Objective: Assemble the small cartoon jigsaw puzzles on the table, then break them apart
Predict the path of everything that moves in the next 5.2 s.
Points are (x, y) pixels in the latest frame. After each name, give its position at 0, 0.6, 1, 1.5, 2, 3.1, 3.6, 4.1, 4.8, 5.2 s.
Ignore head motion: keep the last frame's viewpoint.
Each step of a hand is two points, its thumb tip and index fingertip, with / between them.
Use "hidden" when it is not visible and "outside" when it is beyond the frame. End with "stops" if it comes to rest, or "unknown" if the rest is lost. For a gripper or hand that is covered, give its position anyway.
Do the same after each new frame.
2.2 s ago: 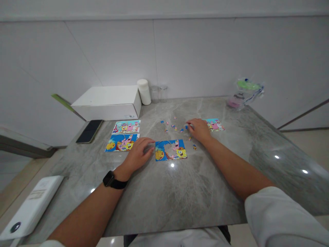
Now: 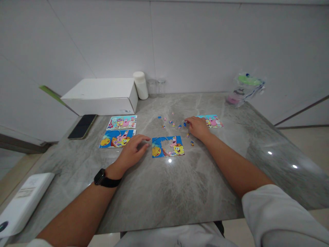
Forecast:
dark multicolored puzzle piece: (192, 143) (192, 143) (192, 143) (192, 143) (192, 143) (192, 143) (192, 142) (190, 140) (165, 137) (165, 138)
left hand: (148, 144)/(150, 141) (148, 145)/(150, 141) (148, 144)/(150, 142) (148, 145)/(150, 141) (148, 145)/(150, 141) (149, 145)/(151, 142) (149, 145)/(151, 142) (149, 145)/(151, 142) (155, 157)/(160, 150) (157, 161)/(162, 152)
right hand: (191, 124)/(185, 121) (192, 126)/(187, 126) (190, 137)/(187, 137) (184, 131)/(183, 130) (184, 131)/(185, 129) (188, 137)/(188, 137) (194, 148)/(193, 143) (192, 147)/(191, 143) (165, 137)/(165, 137) (166, 138)/(165, 137)

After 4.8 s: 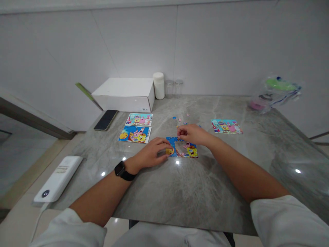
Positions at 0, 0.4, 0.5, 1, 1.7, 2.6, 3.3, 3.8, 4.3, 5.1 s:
dark multicolored puzzle piece: (179, 138) (180, 139) (179, 139) (177, 143) (177, 146) hidden hidden hidden hidden hidden
left hand: (169, 156)/(174, 150) (170, 160)/(175, 152) (170, 161)/(176, 153) (172, 163)/(178, 154) (172, 164)/(177, 157) (172, 165)/(177, 158) (175, 163)/(179, 156) (175, 159)/(176, 153) (167, 146)/(169, 144) (164, 142)/(167, 141)
right hand: (180, 138)/(179, 138) (180, 138)/(179, 138) (181, 138)/(180, 138) (179, 143)/(177, 143) (178, 145)/(176, 145) (179, 138)/(178, 139) (188, 127)/(187, 128) (192, 125)/(190, 125) (206, 113)/(205, 114) (198, 117)/(197, 117)

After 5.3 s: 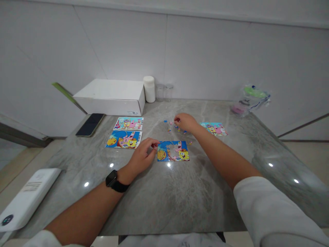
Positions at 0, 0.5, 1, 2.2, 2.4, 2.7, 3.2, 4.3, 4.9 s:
blue puzzle piece: (166, 121) (165, 121) (165, 127) (167, 145) (167, 145) (167, 146) (167, 145) hidden hidden
left hand: (156, 148)/(159, 146) (156, 148)/(160, 146) (157, 149)/(161, 147) (165, 165)/(170, 157) (165, 165)/(170, 157) (165, 165)/(170, 158) (165, 166)/(169, 157) (166, 163)/(169, 157) (163, 155)/(164, 154)
right hand: (176, 123)/(175, 122) (167, 122)/(166, 122) (168, 128)/(167, 128) (169, 145)/(168, 145) (169, 145)/(167, 145) (169, 145)/(167, 145) (169, 144)/(168, 144) (178, 130)/(178, 130) (188, 121)/(187, 121)

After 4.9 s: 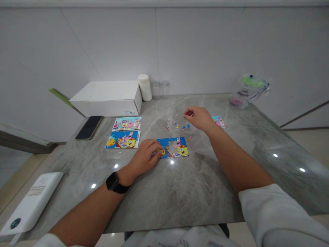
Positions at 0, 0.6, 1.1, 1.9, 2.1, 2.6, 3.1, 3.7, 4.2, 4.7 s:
yellow and blue puzzle piece: (177, 126) (177, 126) (177, 126) (177, 126) (177, 127) (175, 130) (173, 140) (174, 143) stops
left hand: (161, 152)/(163, 152) (157, 147)/(158, 149) (156, 147)/(158, 148) (156, 147)/(159, 147) (157, 147)/(159, 147) (157, 148)/(160, 147) (163, 160)/(168, 156) (165, 165)/(169, 160) stops
right hand: (185, 117)/(184, 117) (188, 114)/(188, 114) (189, 117)/(188, 117) (178, 127)/(177, 125) (178, 128)/(177, 126) (176, 131)/(175, 131) (178, 145)/(176, 145) (179, 150)/(177, 151) stops

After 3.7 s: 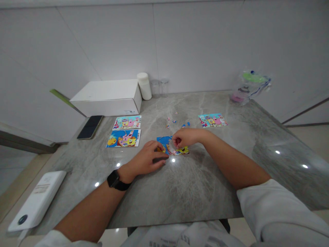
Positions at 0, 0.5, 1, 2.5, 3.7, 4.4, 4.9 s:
left hand: (165, 163)/(170, 158) (165, 163)/(170, 158) (165, 163)/(170, 158) (165, 163)/(170, 158) (161, 152)/(164, 151) (159, 150)/(162, 148) (159, 150)/(162, 148)
right hand: (180, 148)/(177, 148) (179, 147)/(176, 147) (179, 147)/(176, 146) (179, 148)/(177, 148) (190, 118)/(187, 121) (190, 111)/(188, 113) (191, 113)/(190, 116)

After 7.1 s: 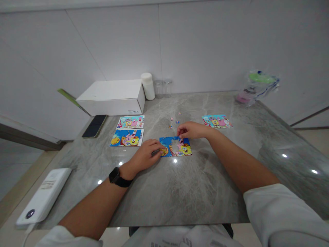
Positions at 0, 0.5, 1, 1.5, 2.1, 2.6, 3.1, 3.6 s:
left hand: (162, 152)/(166, 150) (162, 153)/(167, 151) (163, 153)/(167, 151) (163, 153)/(167, 151) (177, 164)/(182, 158) (180, 160)/(183, 150) (181, 160)/(183, 149) (181, 158)/(183, 149)

